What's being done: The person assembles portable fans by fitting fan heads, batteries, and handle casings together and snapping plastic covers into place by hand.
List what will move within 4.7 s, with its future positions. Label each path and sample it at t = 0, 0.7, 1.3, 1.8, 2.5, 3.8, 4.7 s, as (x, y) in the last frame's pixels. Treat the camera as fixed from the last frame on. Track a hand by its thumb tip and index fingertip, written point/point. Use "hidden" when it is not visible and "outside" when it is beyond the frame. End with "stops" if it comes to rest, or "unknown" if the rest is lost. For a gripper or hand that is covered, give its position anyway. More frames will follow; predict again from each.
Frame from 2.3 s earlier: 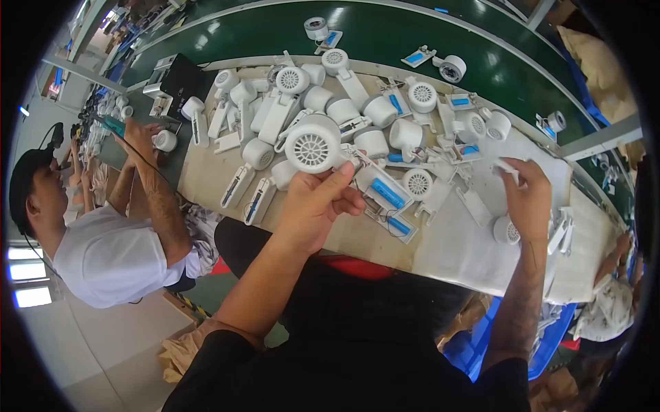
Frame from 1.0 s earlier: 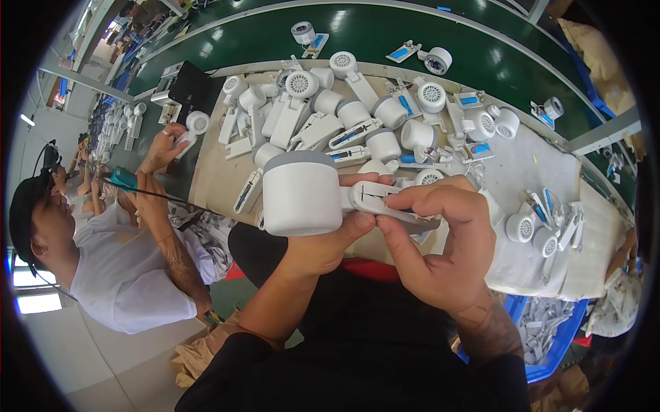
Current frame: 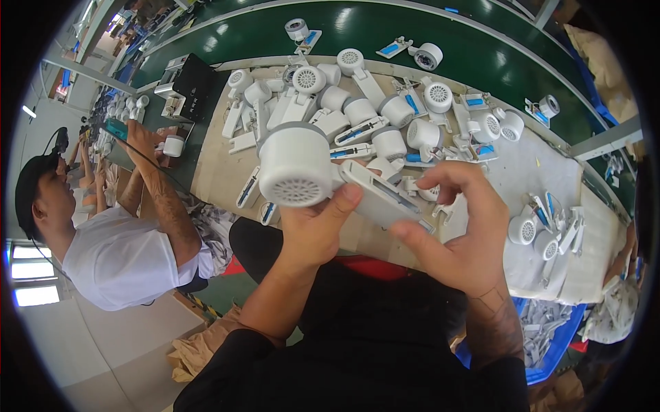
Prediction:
white handheld fan: (330, 177) (200, 153) (214, 149) stops
white handheld fan: (301, 34) (301, 34) (310, 23) (394, 32) (520, 188) hidden hidden
white handheld fan: hidden hidden hidden hidden hidden (463, 184) (425, 179)
left hand: (360, 192)/(355, 161) (217, 158)/(213, 163) (218, 170)/(211, 162) (217, 164)/(216, 160) (203, 165)/(204, 159) (378, 153)/(436, 169) (400, 206)/(412, 195)
right hand: (398, 220)/(427, 187) (313, 40)/(322, 36) (297, 24)/(314, 5) (385, 30)/(412, 20) (520, 182)/(528, 163) (482, 198)/(487, 147) (447, 189)/(447, 126)

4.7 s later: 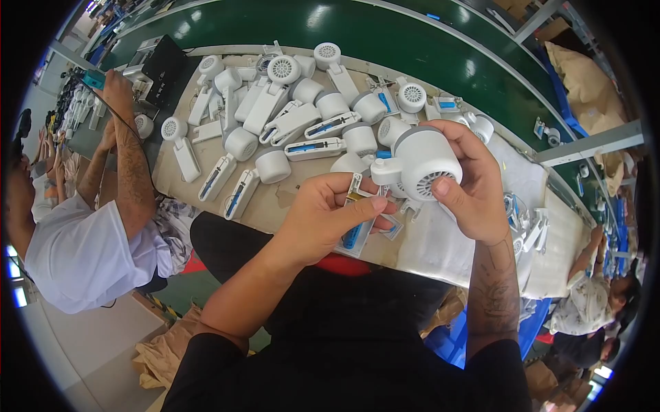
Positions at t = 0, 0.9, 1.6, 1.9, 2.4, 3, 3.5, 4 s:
white handheld fan: (402, 175) (389, 204) (331, 171) (335, 155) (364, 174) (337, 166) (327, 185) (149, 161)
white plastic handle cover: hidden hidden hidden (438, 206) (391, 214) (365, 208) (352, 218) hidden
left hand: (375, 202)/(386, 191) (383, 224)/(390, 218) (334, 185)/(344, 179) (323, 161)/(345, 167) (372, 188)/(379, 184) (344, 186)/(351, 166) (339, 219)/(343, 192) (160, 170)/(153, 171)
right hand: (426, 185)/(427, 124) (447, 170)/(429, 140) (428, 205)/(419, 195) (441, 212)/(441, 209) (411, 206)/(405, 207) (370, 233)/(381, 220) (354, 241)/(358, 235) (420, 217)/(426, 205)

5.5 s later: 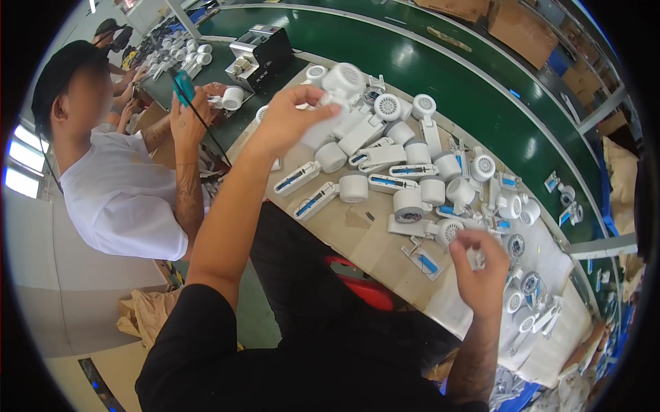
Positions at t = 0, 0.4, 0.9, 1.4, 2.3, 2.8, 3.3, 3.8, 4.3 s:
white handheld fan: (334, 99) (445, 212) (453, 223) (418, 182) (406, 150) (262, 80) (270, 83) (277, 84) (277, 84)
white handheld fan: (315, 75) (315, 75) (315, 75) (315, 75) (315, 75) (315, 75) (315, 75) (313, 59) (438, 198)
left hand: (338, 114)/(330, 107) (417, 238)/(426, 210) (420, 246)/(431, 213) (411, 204)/(425, 172) (396, 175)/(394, 164) (266, 89)/(259, 85) (314, 81)/(299, 80) (325, 61)/(314, 60) (425, 208)/(427, 166)
right hand: (454, 245)/(461, 232) (440, 248)/(478, 169) (437, 252)/(497, 181) (404, 228)/(427, 232) (396, 237)/(396, 221) (439, 278)/(444, 276) (438, 279)/(444, 280) (439, 279)/(445, 279) (456, 186)/(456, 163)

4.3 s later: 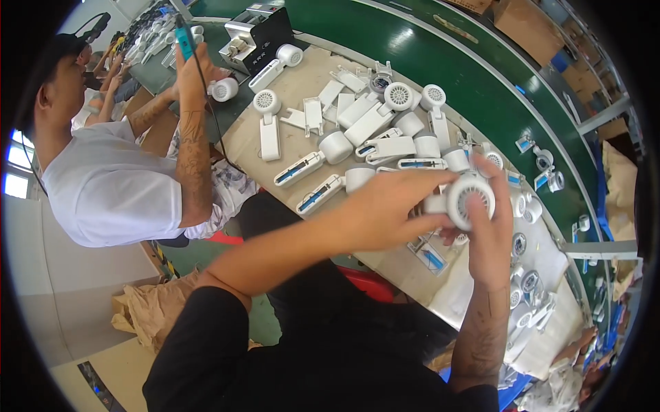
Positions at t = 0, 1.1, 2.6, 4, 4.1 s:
white handheld fan: (456, 203) (480, 234) (271, 162) (343, 166) (326, 157)
white plastic handle cover: hidden hidden (345, 86) (370, 206) (350, 201)
left hand: (442, 213)/(445, 168) (459, 252)/(467, 242) (275, 171)/(290, 164) (353, 190)/(356, 171) (335, 175)/(332, 164)
right hand: (476, 193)/(473, 166) (506, 224)/(502, 192) (350, 97)/(345, 85) (371, 227)/(379, 230) (370, 232)/(379, 233)

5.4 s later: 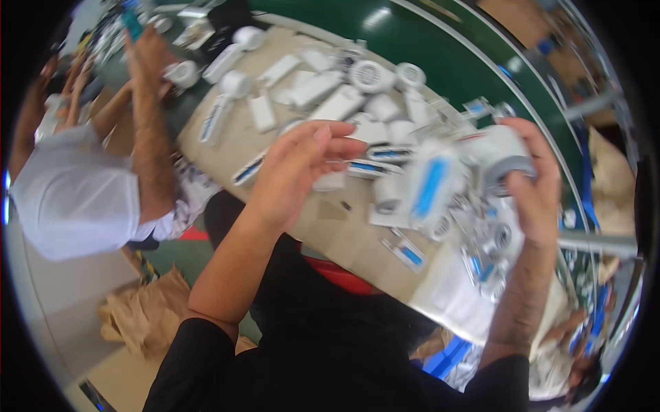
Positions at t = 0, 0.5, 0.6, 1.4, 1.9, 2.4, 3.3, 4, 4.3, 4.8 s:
white handheld fan: (474, 170) (451, 231) (448, 237) (460, 238) (453, 251) (398, 226) (316, 168) (374, 224) (381, 217) (418, 206)
white plastic handle cover: hidden hidden hidden hidden hidden hidden hidden hidden (472, 219) (430, 248)
left hand: (320, 131)/(355, 140) (429, 206)/(431, 215) (432, 205)/(434, 211) (421, 256)/(434, 231) (427, 266)/(435, 243) (386, 236)/(398, 224) (305, 182)/(310, 187) (377, 230)/(385, 217) (380, 227)/(389, 218) (405, 208)/(424, 202)
right hand: (509, 175)/(506, 123) (448, 250)/(476, 210) (441, 260)/(478, 214) (490, 255)/(508, 181) (477, 252)/(475, 198) (441, 193)/(437, 159) (474, 188)/(476, 180) (454, 245)/(459, 242) (469, 235)/(476, 228) (450, 269)/(447, 265)

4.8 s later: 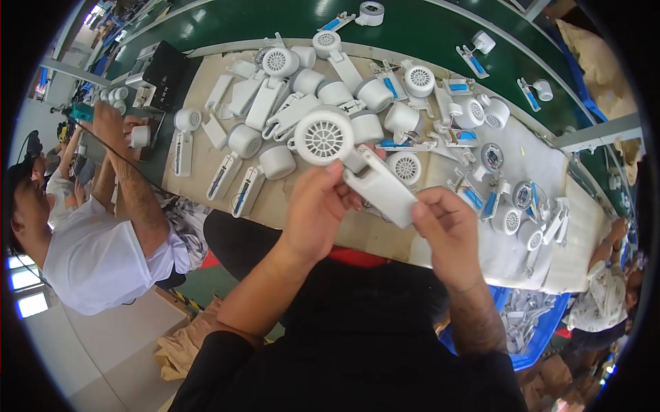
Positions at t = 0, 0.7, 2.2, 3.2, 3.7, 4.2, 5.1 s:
white handheld fan: (342, 152) (309, 162) (198, 150) stops
white handheld fan: hidden hidden (309, 13) (366, 136) (377, 174) (378, 176) (378, 196)
white plastic handle cover: (384, 192) (352, 196) hidden hidden hidden hidden hidden
left hand: (327, 160)/(360, 148) (326, 180)/(333, 160) (205, 169)/(194, 166) (282, 163)/(311, 151) (339, 185)/(359, 171) (354, 205)/(369, 187) (385, 240)/(390, 219)
right hand: (417, 207)/(413, 204) (356, 215)/(365, 208) (354, 20)/(367, 22) (406, 85)/(401, 55) (381, 201)/(396, 120) (382, 204)/(393, 111) (382, 223)/(378, 167)

